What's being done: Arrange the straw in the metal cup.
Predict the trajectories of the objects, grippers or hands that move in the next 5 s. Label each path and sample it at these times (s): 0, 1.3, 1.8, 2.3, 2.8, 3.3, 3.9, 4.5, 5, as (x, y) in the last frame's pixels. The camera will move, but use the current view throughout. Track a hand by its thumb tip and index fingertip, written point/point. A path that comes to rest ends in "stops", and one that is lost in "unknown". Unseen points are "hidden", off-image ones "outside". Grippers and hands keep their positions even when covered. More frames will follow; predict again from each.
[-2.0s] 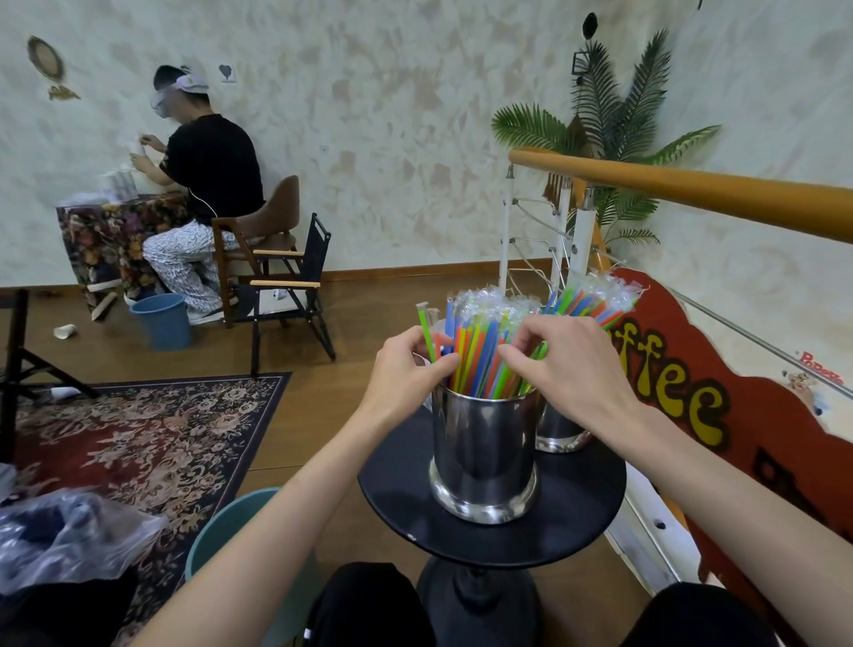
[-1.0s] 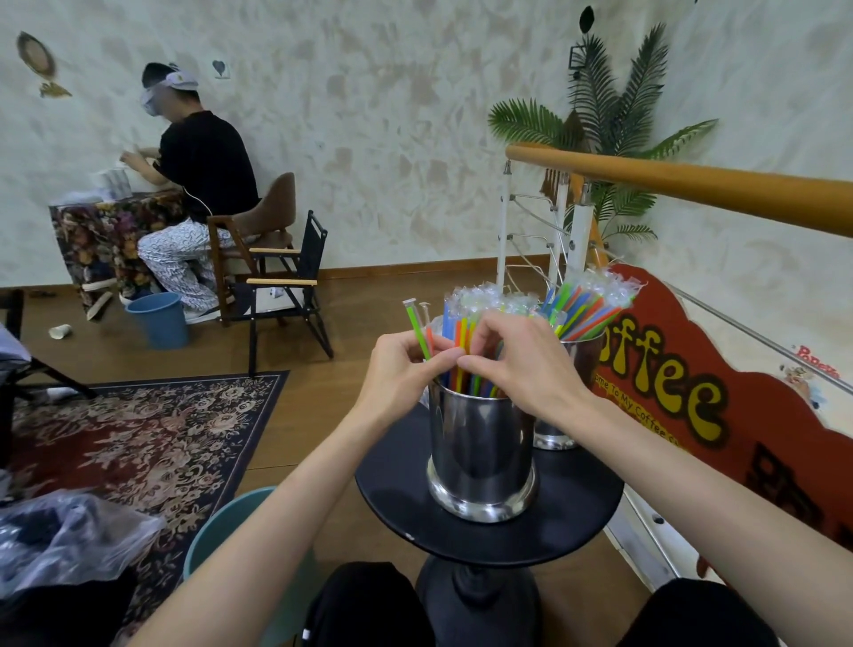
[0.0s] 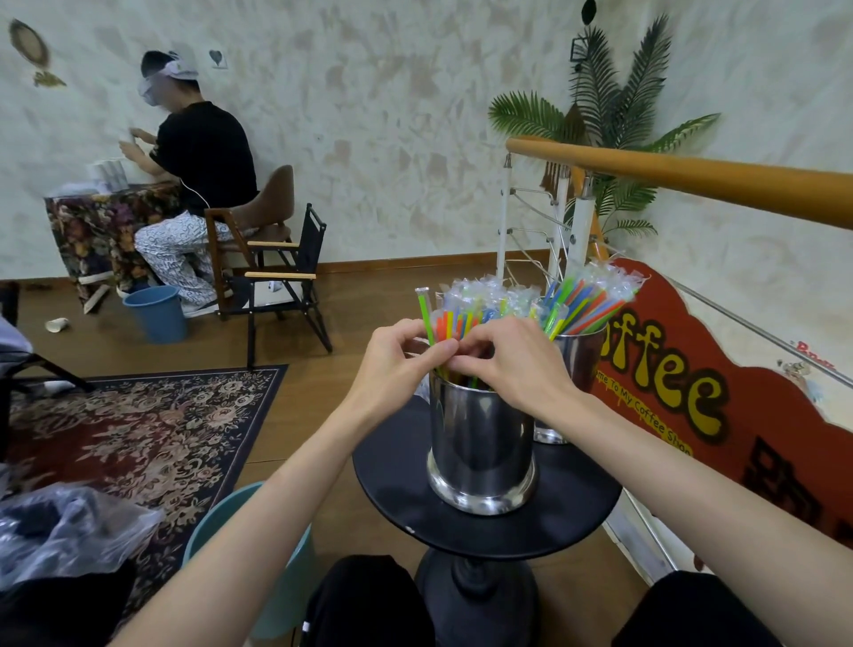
yellow straw: hidden (448, 344) (439, 343) (436, 333) (434, 334) (431, 337) (429, 336) (437, 349) (438, 346)
red straw: hidden hidden hidden hidden (467, 334) (496, 250) (473, 298) (454, 320) (430, 324)
left hand: (452, 340)/(459, 331) (450, 335)/(456, 332) (428, 345)/(467, 343) (442, 339)/(458, 347) (448, 339)/(453, 341) (444, 341)/(448, 342) (438, 349)/(443, 337) (461, 329)/(446, 320) (464, 347)/(459, 342)
right hand: (441, 356)/(451, 354) (445, 373)/(457, 367) (435, 369)/(445, 356) (441, 368)/(449, 357) (458, 346)/(478, 328) (503, 224)/(503, 195) (459, 313)/(466, 346) (454, 380)/(477, 392) (469, 361)/(473, 365)

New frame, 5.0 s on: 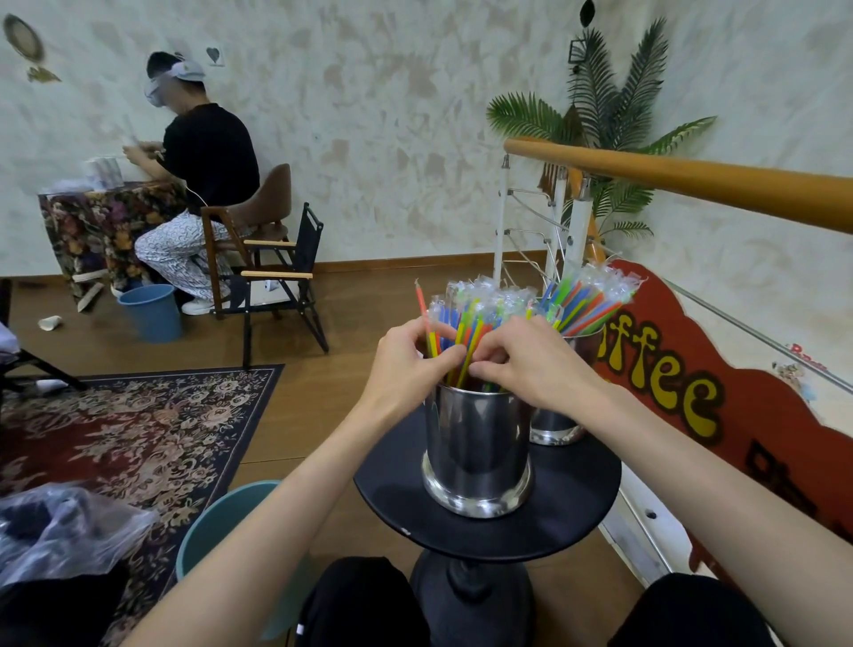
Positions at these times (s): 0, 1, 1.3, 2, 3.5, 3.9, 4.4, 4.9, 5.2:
blue and yellow straw pair: hidden hidden hidden hidden hidden hidden (474, 343) (470, 327) (468, 294)
left hand: (461, 348)/(455, 342) (471, 349)/(471, 338) (454, 339)/(448, 344) (466, 350)/(462, 347) (452, 343)/(456, 341) (457, 346)/(456, 344) (448, 339)/(451, 336) (450, 333)/(449, 320) (447, 336)/(450, 316)
right hand: (465, 362)/(470, 366) (472, 361)/(470, 352) (476, 350)/(489, 343) (474, 348)/(477, 352) (454, 354)/(468, 353) (454, 356)/(461, 350) (470, 337)/(493, 325) (470, 324)/(457, 317) (496, 279)/(457, 261)

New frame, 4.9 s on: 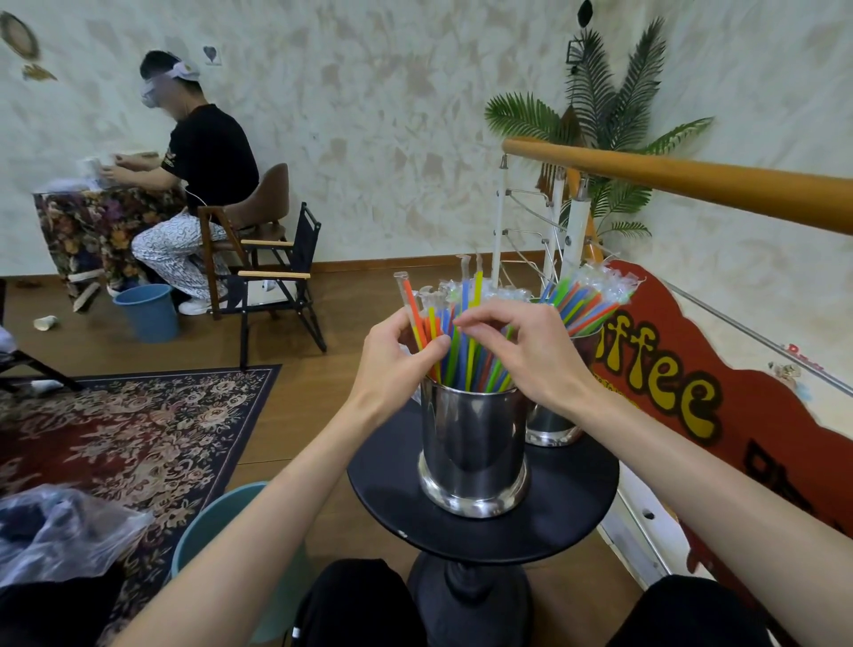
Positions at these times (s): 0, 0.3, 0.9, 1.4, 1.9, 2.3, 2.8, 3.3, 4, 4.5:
red straw: (417, 319) (417, 320) (414, 322) (401, 326) (426, 334) (426, 340) (423, 339) (417, 335) hidden hidden
blue and yellow straw pair: (468, 328) (465, 294) (535, 137) (443, 308) (438, 331) (446, 335) (439, 333) (436, 328) hidden hidden
left hand: (447, 334)/(446, 321) (444, 336)/(448, 316) (445, 340)/(446, 332) (433, 357)/(442, 342) (444, 345)/(436, 341) (459, 351)/(451, 340) (453, 343)/(454, 344) (451, 339)/(454, 328) (461, 354)/(458, 346) (466, 349)/(463, 341)
right hand: (467, 324)/(455, 318) (493, 280)/(455, 261) (493, 199)/(492, 214) (445, 362)/(471, 385) (465, 369)/(465, 359) (461, 348)/(476, 353) (457, 344)/(461, 350) (455, 343)/(460, 351) (454, 325)/(473, 328) (450, 328)/(465, 327)

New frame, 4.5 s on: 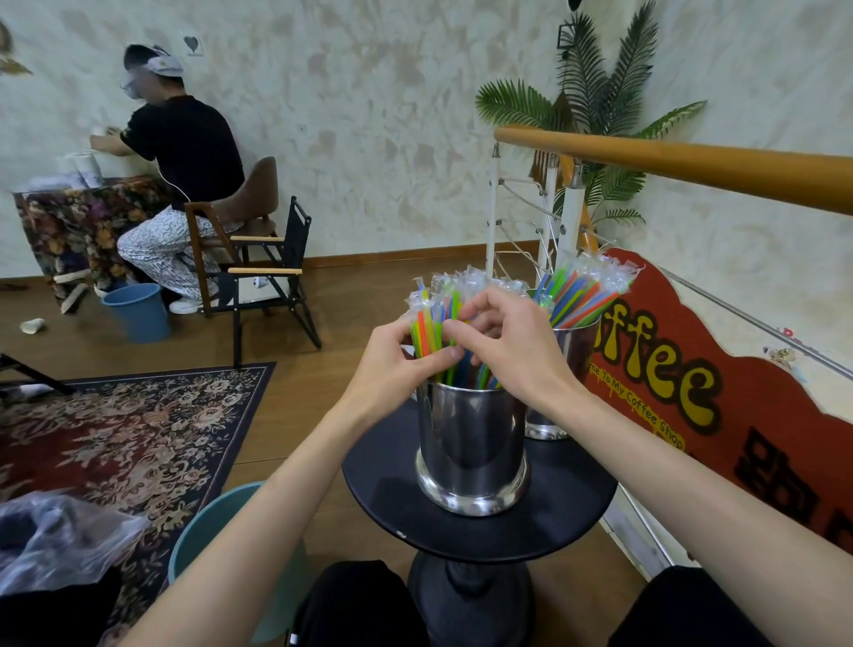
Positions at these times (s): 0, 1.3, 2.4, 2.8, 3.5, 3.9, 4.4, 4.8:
yellow straw: hidden (448, 340) (483, 248) (478, 282) (437, 313) (424, 305) (419, 303) (429, 303)
left hand: (462, 344)/(458, 336) (444, 343)/(447, 337) (447, 336)/(447, 330) (443, 348)/(443, 332) (443, 329)/(444, 319) (454, 345)/(449, 308) (449, 340)/(442, 332) (450, 347)/(439, 319)
right hand: (445, 322)/(460, 321) (451, 335)/(458, 334) (507, 212)/(505, 185) (452, 317)/(468, 353) (450, 376)/(454, 365) (439, 312)/(448, 302) (462, 331)/(466, 332) (441, 330)/(448, 313)

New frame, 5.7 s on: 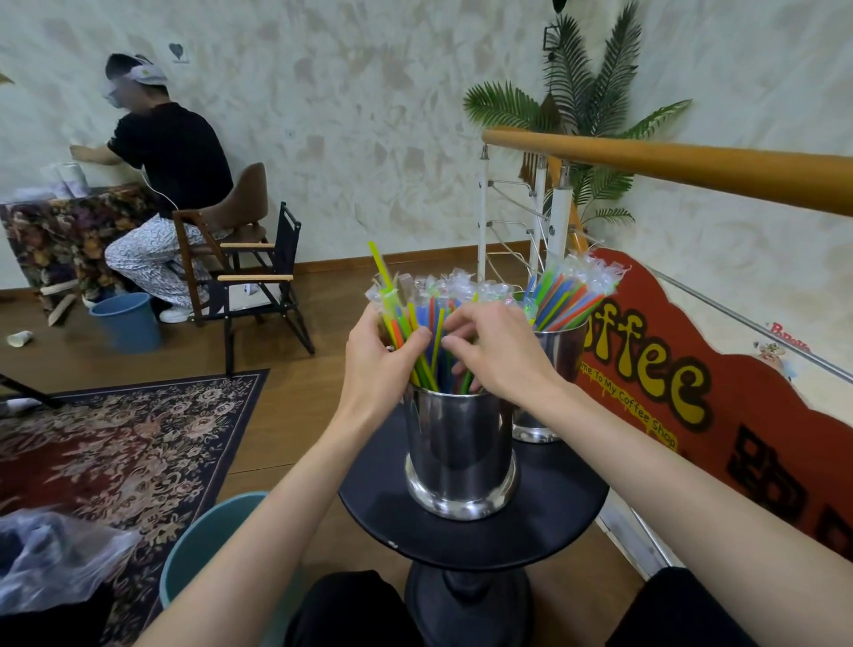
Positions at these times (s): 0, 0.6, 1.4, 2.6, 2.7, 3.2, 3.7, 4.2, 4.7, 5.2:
yellow straw: (393, 293) (399, 306) (415, 301) (422, 305) (418, 306) (418, 307) (414, 307) (411, 307) (409, 307) (419, 316)
blue straw: hidden (443, 346) (445, 311) (449, 309) (450, 309) (445, 320) (461, 258) (495, 171) (421, 320) (428, 310)
left hand: (425, 329)/(413, 324) (427, 346)/(424, 338) (447, 343)/(444, 335) (450, 348)/(440, 337) (452, 351)/(441, 340) (449, 349)/(445, 333) (439, 348)/(435, 346) (438, 352)/(435, 346) (439, 325)/(437, 329) (451, 342)/(439, 322)
right hand: (444, 336)/(444, 327) (438, 325)/(448, 347) (444, 292)/(454, 300) (443, 309)/(451, 304) (446, 310)/(450, 306) (432, 331)/(447, 313) (482, 237)/(456, 213) (466, 252)/(464, 282) (434, 355)/(453, 377) (484, 341)/(507, 357)

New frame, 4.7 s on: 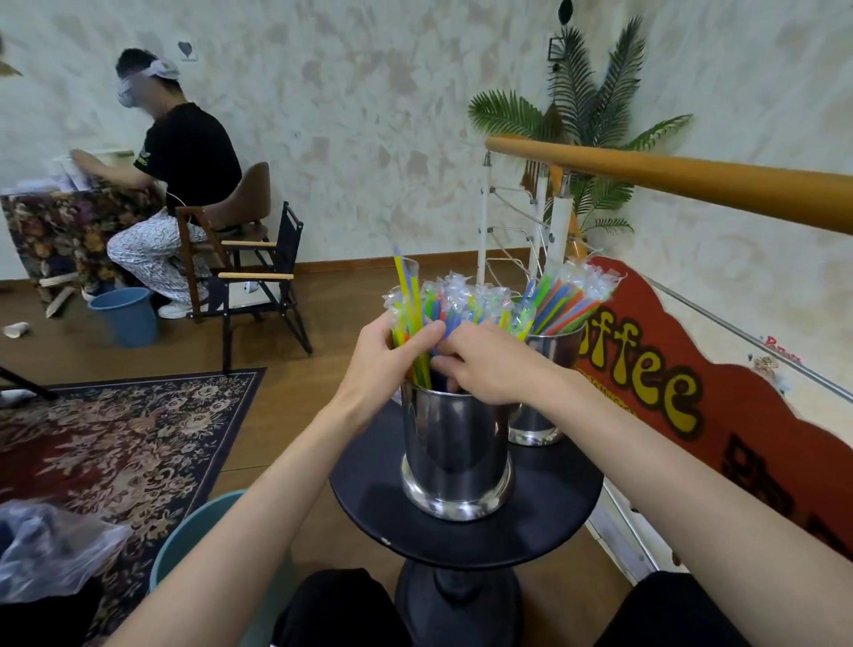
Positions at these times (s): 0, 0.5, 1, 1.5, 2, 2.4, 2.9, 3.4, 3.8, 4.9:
yellow straw: (409, 307) (419, 317) (422, 320) hidden hidden hidden hidden hidden hidden hidden
green straw: hidden hidden (469, 351) (464, 335) (462, 281) (496, 171) (461, 305) (451, 320) (447, 333) (440, 334)
left hand: (439, 326)/(436, 330) (450, 343)/(438, 322) (445, 333)/(442, 338) (454, 343)/(443, 325) (448, 338)/(435, 317) (447, 335)/(433, 319) (448, 345)/(441, 317) (454, 331)/(448, 318) (446, 336)/(454, 319) (456, 337)/(451, 334)
right hand: (433, 355)/(451, 377) (482, 343)/(504, 359) (457, 345)/(475, 353) (462, 330)/(472, 312) (475, 269)/(457, 242) (465, 230)/(460, 250) (449, 344)/(466, 317) (438, 375)/(450, 366) (481, 326)/(474, 311) (469, 357)/(473, 347)

